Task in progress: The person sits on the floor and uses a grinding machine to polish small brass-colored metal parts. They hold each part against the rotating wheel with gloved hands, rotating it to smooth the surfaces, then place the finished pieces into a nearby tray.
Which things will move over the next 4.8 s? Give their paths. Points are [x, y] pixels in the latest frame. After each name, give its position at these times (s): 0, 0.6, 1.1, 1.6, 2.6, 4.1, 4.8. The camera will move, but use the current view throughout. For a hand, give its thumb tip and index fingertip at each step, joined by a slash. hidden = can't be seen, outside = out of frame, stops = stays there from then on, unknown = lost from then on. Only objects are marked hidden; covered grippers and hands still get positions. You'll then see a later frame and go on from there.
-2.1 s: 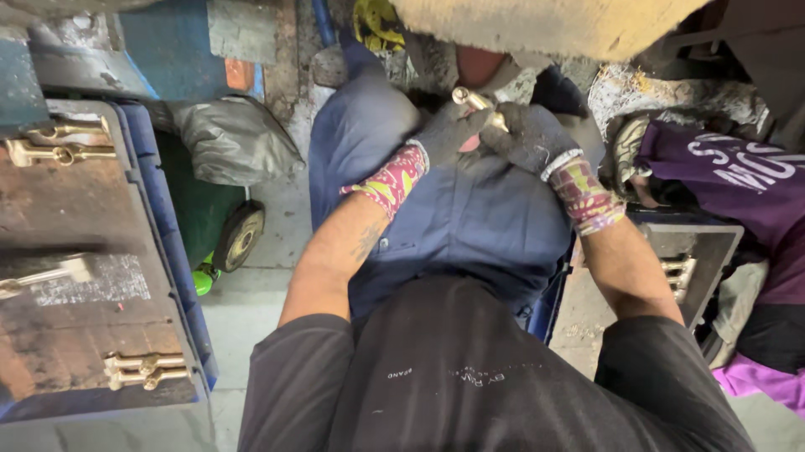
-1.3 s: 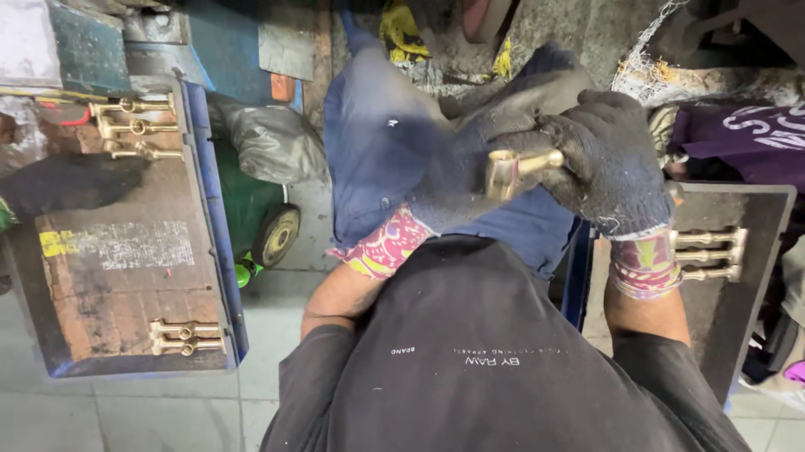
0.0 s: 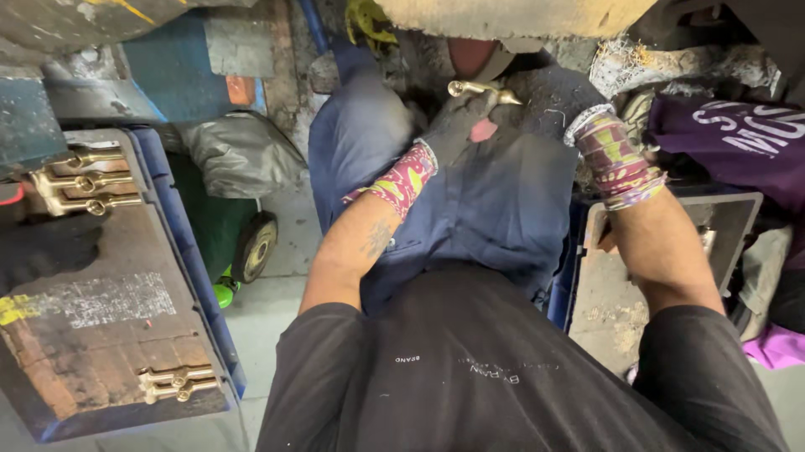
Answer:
brass faucet fitting: [484, 90] [483, 128] [528, 253] [458, 125] [450, 113] [426, 116] [441, 104]
left hand: [491, 98]/[498, 112] [484, 141]/[488, 122] [514, 269]/[526, 217] [470, 121]/[454, 110] [464, 104]/[445, 102] [433, 104]/[423, 109] [434, 97]/[422, 91]
right hand: [503, 114]/[506, 90] [491, 167]/[510, 131] [524, 250]/[533, 207] [454, 133]/[449, 114] [439, 119]/[432, 110] [420, 121]/[421, 111] [425, 117]/[427, 112]

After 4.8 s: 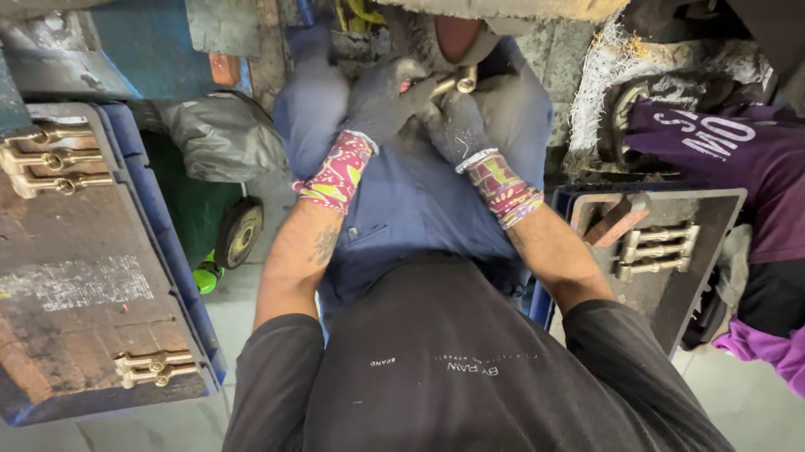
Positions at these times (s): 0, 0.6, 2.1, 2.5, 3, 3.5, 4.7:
brass faucet fitting: [438, 92] [438, 84] [511, 236] [500, 150] [453, 115] [444, 114] [534, 272]
left hand: [431, 85]/[419, 79] [433, 76]/[427, 72] [518, 274]/[512, 236] [479, 150]/[462, 124] [452, 102]/[440, 111] [445, 103]/[434, 115] [537, 232]/[536, 185]
right hand: [421, 105]/[424, 101] [420, 99]/[432, 100] [508, 194]/[479, 174] [473, 156]/[481, 125] [442, 127]/[449, 109] [433, 130]/[441, 95] [534, 254]/[530, 210]

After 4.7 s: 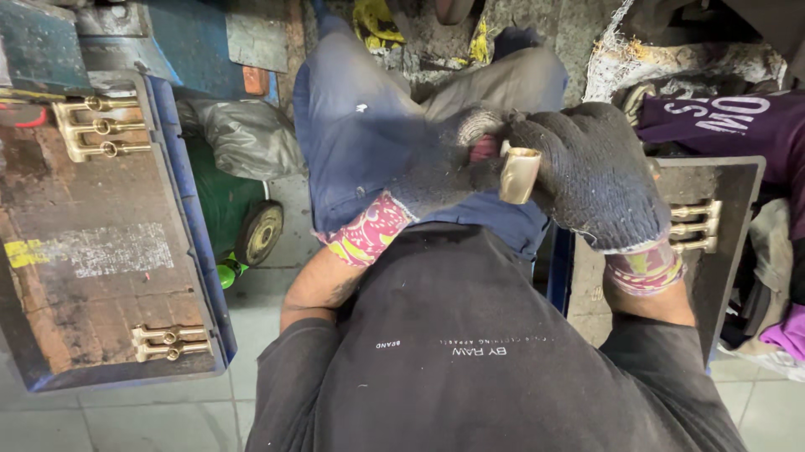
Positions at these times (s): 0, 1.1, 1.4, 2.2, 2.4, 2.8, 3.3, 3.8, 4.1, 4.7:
brass faucet fitting: [517, 169] [552, 156] [554, 155] [661, 182] [677, 240] [656, 270] [716, 243] stops
brass faucet fitting: [169, 334] [169, 334] [169, 334] [169, 334] [169, 334] [169, 334] [169, 334] [169, 334] [169, 334] [134, 329]
left hand: [526, 157]/[521, 109] [552, 179]/[554, 127] [561, 169]/[564, 116] [509, 165]/[521, 132] [502, 170]/[510, 140] [500, 173]/[501, 143] [561, 171]/[553, 140] [386, 175]/[384, 154] [99, 247]/[75, 246] [166, 308]/[158, 316]
right hand: [523, 178]/[515, 127] [502, 182]/[509, 145] [515, 173]/[508, 147] [634, 175]/[641, 165] [670, 229]/[671, 228] [657, 258]/[661, 270] [596, 191]/[633, 149] [386, 222]/[393, 140] [249, 209]/[209, 137] [179, 156]/[152, 126]

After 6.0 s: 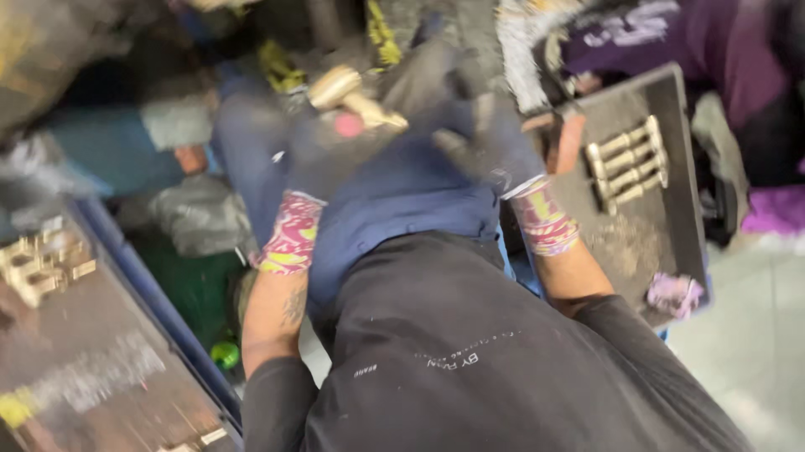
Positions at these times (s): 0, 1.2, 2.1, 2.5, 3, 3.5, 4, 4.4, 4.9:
brass faucet fitting: [358, 102] hidden [349, 129] [327, 87] [368, 113] [371, 122] [348, 77] [348, 82] [369, 79]
reddish-brown polishing compound bar: [565, 142] [365, 97] [595, 121] [582, 132] [565, 147] stops
left hand: [384, 133]/[378, 117] [376, 127]/[366, 107] [373, 136]/[352, 113] [357, 121]/[350, 104] [314, 135]/[295, 98] [336, 122]/[325, 92] [360, 86]/[360, 99] [354, 91]/[363, 93] [383, 87]/[391, 88]
right hand: [449, 130]/[477, 69] [351, 99]/[366, 84] [568, 127]/[598, 123] [603, 112]/[621, 108] [345, 140]/[343, 100] [366, 166]/[369, 116] [356, 96]/[357, 66] [355, 91]/[366, 74] [369, 88]/[381, 73]

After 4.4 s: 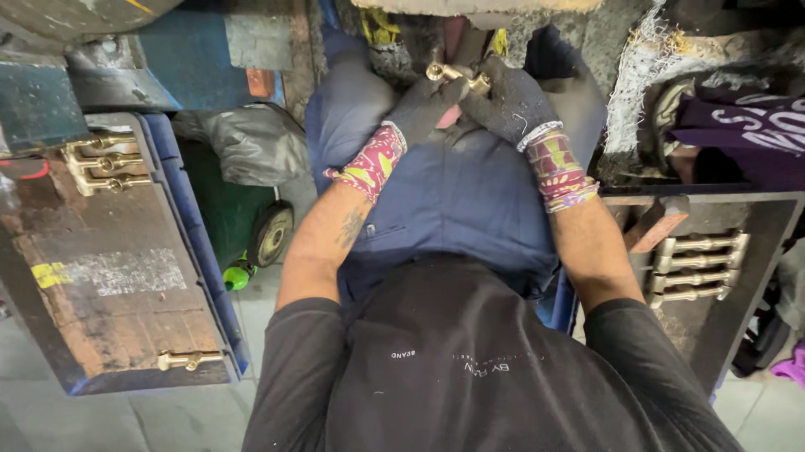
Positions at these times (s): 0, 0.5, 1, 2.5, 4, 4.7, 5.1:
brass faucet fitting: [458, 78] [486, 84] [457, 83] [457, 72] [486, 90] [491, 182] [512, 200]
left hand: [460, 88]/[466, 89] [491, 93]/[497, 92] [465, 96]/[466, 104] [468, 116]/[470, 80] [489, 101]/[483, 118] [497, 204]/[491, 156] [500, 217]/[505, 186]
right hand: [465, 97]/[481, 78] [481, 98]/[500, 83] [458, 103]/[479, 84] [453, 96]/[472, 72] [495, 113]/[515, 81] [490, 206]/[514, 151] [508, 206]/[518, 157]

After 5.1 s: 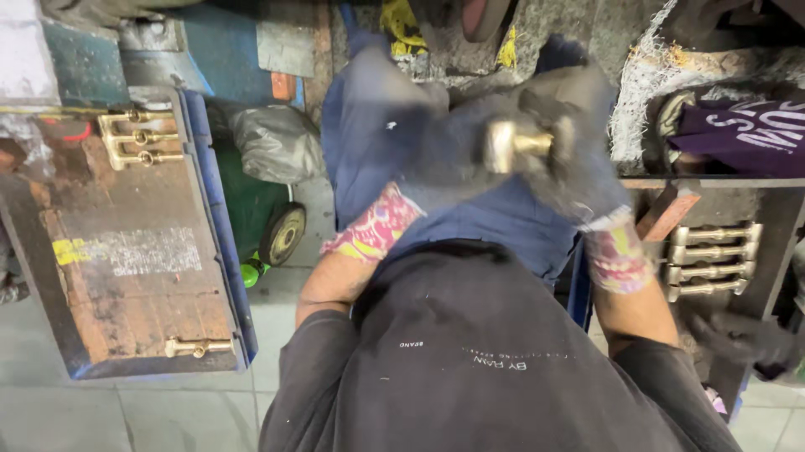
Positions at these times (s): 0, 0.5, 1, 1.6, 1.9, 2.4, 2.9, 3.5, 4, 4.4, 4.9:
brass faucet fitting: [522, 144] [480, 91] [477, 94] [487, 129] [531, 165] [463, 79] [454, 83] [453, 79] [455, 77] [456, 80] [459, 73]
left hand: [511, 160]/[515, 133] [494, 80]/[478, 91] [491, 83]/[476, 85] [481, 155]/[485, 107] [504, 187]/[502, 137] [450, 110]/[443, 93] [444, 103]/[440, 88] [440, 105]/[437, 88] [443, 101]/[444, 81] [442, 103]/[441, 87] [447, 90]/[444, 69]
right hand: [518, 150]/[528, 102] [472, 97]/[475, 88] [470, 102]/[472, 95] [498, 129]/[518, 96] [508, 170]/[512, 135] [457, 96]/[462, 91] [446, 98]/[456, 91] [442, 94]/[445, 88] [446, 90]/[458, 76] [444, 93]/[455, 86] [445, 91]/[449, 74]

